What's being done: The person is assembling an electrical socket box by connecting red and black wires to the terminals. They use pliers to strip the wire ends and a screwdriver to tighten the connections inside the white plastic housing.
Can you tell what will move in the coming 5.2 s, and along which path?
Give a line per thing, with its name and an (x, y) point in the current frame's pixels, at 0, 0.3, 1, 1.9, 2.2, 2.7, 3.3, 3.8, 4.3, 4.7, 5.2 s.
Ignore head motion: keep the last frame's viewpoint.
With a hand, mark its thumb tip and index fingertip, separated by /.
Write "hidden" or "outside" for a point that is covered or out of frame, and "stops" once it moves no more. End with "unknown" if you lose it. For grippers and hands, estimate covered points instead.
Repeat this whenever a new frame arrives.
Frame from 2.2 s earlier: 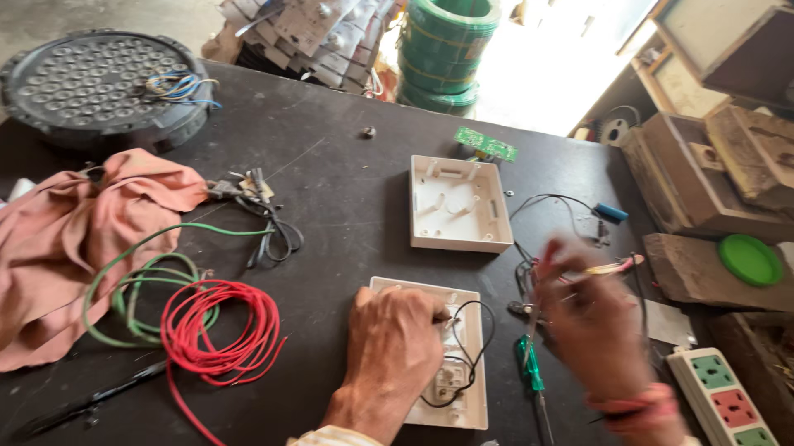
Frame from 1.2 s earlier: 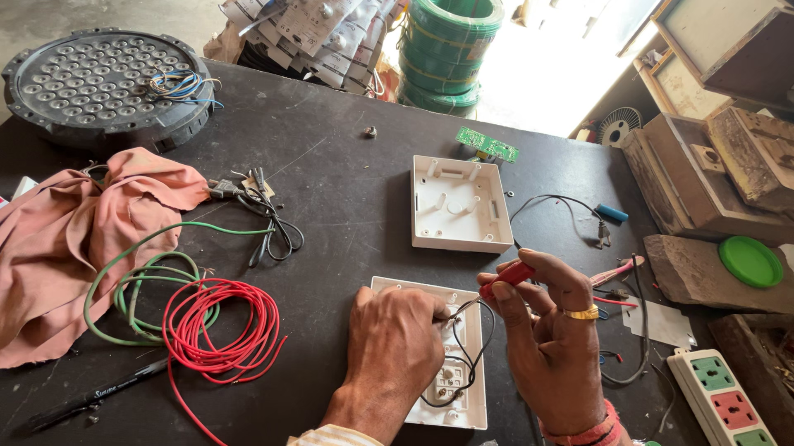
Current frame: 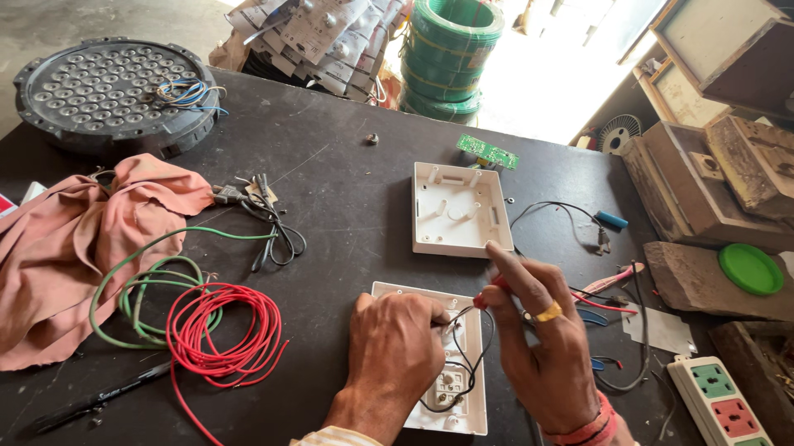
red-handled screwdriver: (486, 296) (482, 293) (484, 295) (492, 296) (492, 300) (491, 293) (499, 290) (490, 288) (487, 286) (484, 285) (500, 281)

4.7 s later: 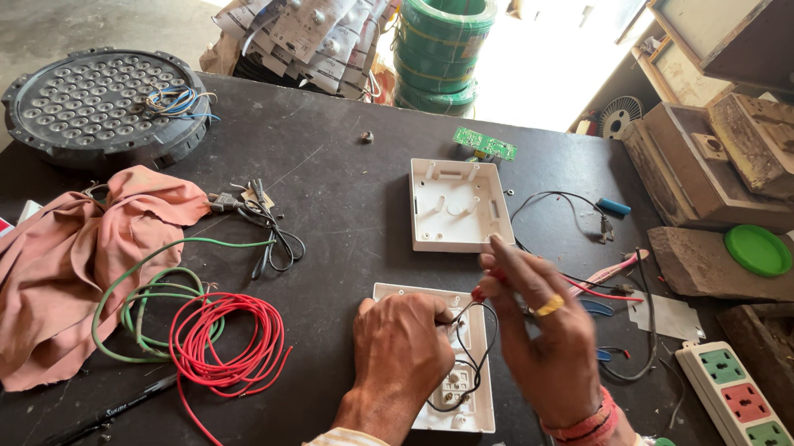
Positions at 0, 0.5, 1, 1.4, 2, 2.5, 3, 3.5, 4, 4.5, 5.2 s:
red-handled screwdriver: (481, 291) (500, 287) (483, 283) (563, 281) (517, 348) (528, 320) (648, 323) (647, 330) (645, 339) (643, 348) (643, 348)
blue-handled wire stripper pliers: (554, 320) (554, 320) (554, 320) (554, 320) (554, 320) (554, 320) (554, 320) (634, 305) (585, 301) (416, 385) (411, 374)
white socket faceplate with black wires: (447, 361) (449, 361) (446, 361) (441, 362) (417, 372) (431, 370) (426, 362) (442, 356) (417, 356) stops
left hand: (429, 323)/(443, 325) (429, 325)/(444, 329) (434, 323)/(443, 325) (448, 336)/(444, 311) (397, 322)/(389, 315) (382, 339)/(379, 326) (380, 339)/(372, 330) (395, 337)/(376, 332) (379, 341)/(370, 338) (382, 338)/(367, 335) (382, 341)/(376, 338)
right hand: (487, 289)/(494, 243) (482, 287)/(501, 245) (484, 287)/(491, 249) (562, 271)/(565, 237) (467, 350)/(476, 319) (483, 316)/(489, 293) (601, 318)/(616, 283) (580, 343)/(581, 288) (567, 298)/(528, 300) (430, 425)/(410, 392) (443, 412)/(420, 398)

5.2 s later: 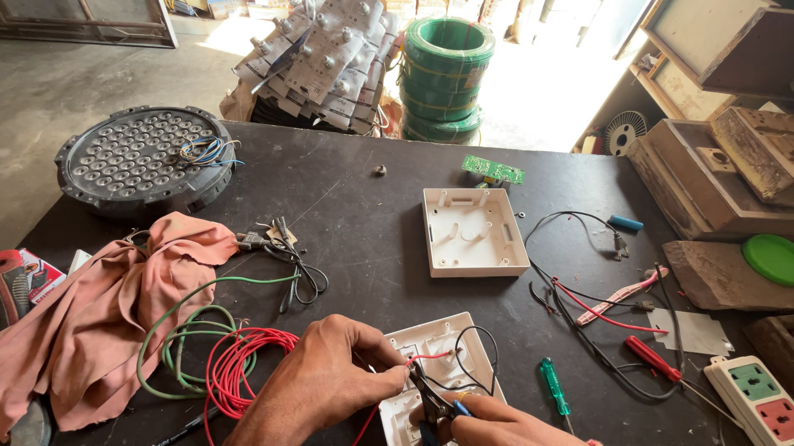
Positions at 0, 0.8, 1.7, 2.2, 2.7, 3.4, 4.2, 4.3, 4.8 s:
blue-handled wire stripper pliers: (437, 404) (437, 398) (455, 389) (450, 380) (460, 413) hidden hidden hidden (571, 365)
yellow-handled scissors: hidden hidden outside outside outside outside (355, 299) (329, 282) (530, 201)
white socket faceplate with black wires: (440, 382) (440, 382) (424, 385) (417, 374) (405, 387) hidden hidden hidden (418, 397)
left hand: (406, 371)/(400, 368) (399, 380)/(397, 374) (423, 366)/(419, 362) (414, 359)/(409, 353) (404, 345)/(393, 345) (623, 438)/(613, 426) outside/(608, 435) outside/(603, 433) (543, 385)/(518, 380)
right hand: (470, 441)/(446, 427) (464, 428)/(456, 419) (438, 402)/(437, 389) (433, 398)/(442, 384) (514, 445)/(487, 424) (508, 331)/(483, 302) (362, 314)/(383, 302) (341, 309)/(362, 298) (541, 243)/(525, 211)

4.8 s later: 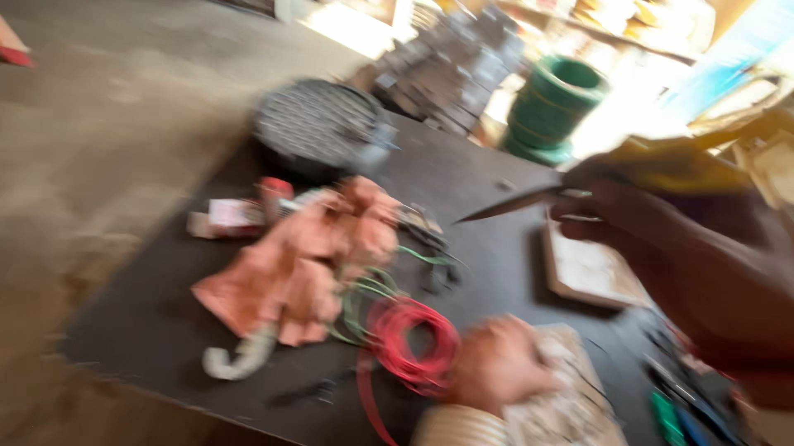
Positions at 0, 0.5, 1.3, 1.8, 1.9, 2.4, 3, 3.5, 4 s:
blue-handled wire stripper pliers: (689, 390) (689, 390) (689, 390) (689, 390) (689, 390) (689, 390) (689, 390) (689, 390) (595, 356)
yellow-handled scissors: (589, 183) (490, 381) (586, 388) (447, 433) (430, 432) (418, 384) (435, 385) (643, 354) (636, 332)
white socket faceplate with black wires: (564, 396) (564, 396) (564, 396) (564, 396) (564, 396) (564, 396) (564, 396) (564, 396) (441, 386)
coil of red wire: (412, 343) (412, 343) (412, 343) (412, 343) (412, 343) (412, 343) (279, 373) (273, 364) (273, 364)
left hand: (562, 374)/(535, 369) (325, 356)/(312, 351) (384, 352)/(377, 344) (392, 357)/(379, 354) (392, 357)/(377, 356) (397, 360)/(394, 358) (364, 330)/(360, 324) (386, 356)/(382, 321) (424, 356)/(418, 337)
right hand: (565, 234)/(547, 203) (497, 419)/(480, 387) (618, 434)/(617, 398) (546, 415)/(524, 387) (505, 416)/(483, 393) (449, 369)/(412, 377) (457, 395)/(438, 398) (618, 382)/(660, 366) (589, 383)/(596, 333)

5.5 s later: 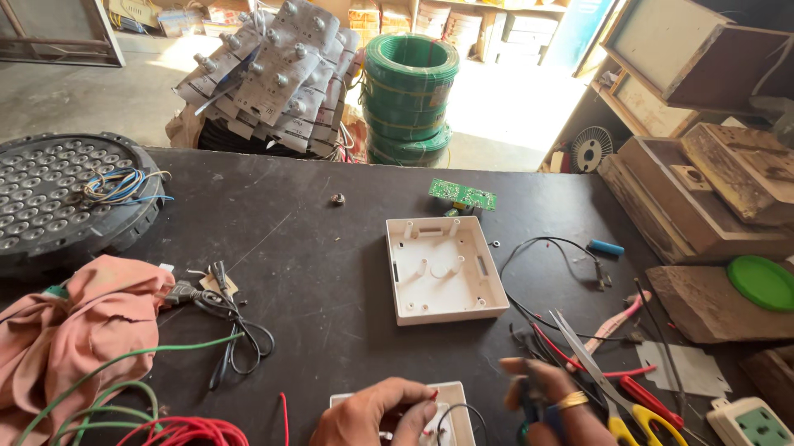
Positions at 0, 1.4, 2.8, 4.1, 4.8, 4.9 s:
blue-handled wire stripper pliers: (536, 399) (475, 419) (475, 406) (465, 395) (465, 403) (466, 403)
white socket faceplate with black wires: (434, 421) outside outside outside stops
short red wire piece: (432, 398) (438, 392) (438, 383) hidden (436, 380) (439, 378)
left hand: (427, 403)/(425, 391) (437, 401)/(431, 400) (432, 396)/(431, 398) (437, 387)/(433, 387) stops
right hand: (541, 429)/(515, 367) outside/(469, 378) (476, 423)/(467, 370) (467, 402)/(468, 384) (469, 419)/(459, 362) (469, 418)/(460, 357)

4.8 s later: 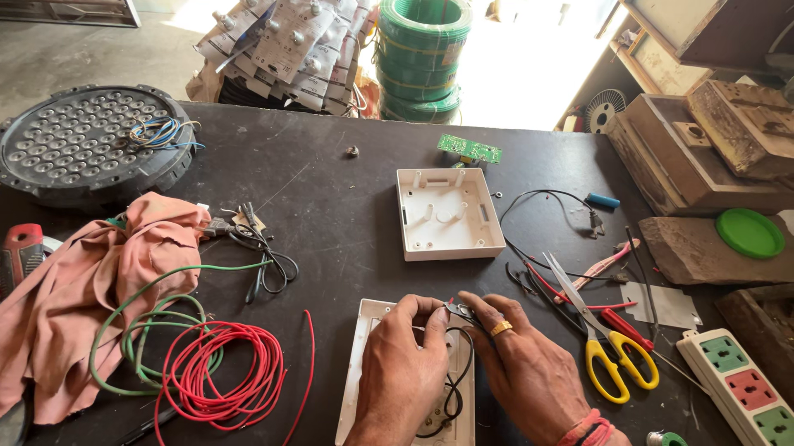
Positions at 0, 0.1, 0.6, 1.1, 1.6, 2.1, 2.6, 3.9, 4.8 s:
blue-handled wire stripper pliers: (470, 315) (471, 315) (471, 319) (571, 278) (501, 309) (472, 326) (465, 325) (534, 289) (484, 315)
white socket faceplate with black wires: (416, 375) (416, 375) (416, 375) (417, 386) (437, 384) (433, 384) (433, 384) (436, 372) (429, 373)
short red wire piece: (444, 306) (447, 305) (448, 308) (461, 340) (453, 326) (443, 323) hidden (463, 349) (456, 349)
left hand: (441, 311)/(439, 319) (441, 310)/(439, 320) (446, 307)/(442, 322) (461, 345)/(455, 348) (447, 326)/(445, 328) (441, 319)/(443, 335) (443, 317)/(440, 327) (458, 329)/(454, 330) (446, 318)/(453, 330)
right hand: (473, 335)/(466, 289) (474, 335)/(467, 285) (476, 335)/(474, 306) (560, 288)/(554, 286) (497, 324)/(496, 295) (474, 346)/(462, 302) (471, 341)/(469, 320) (520, 293)/(530, 290) (482, 329)/(477, 300)

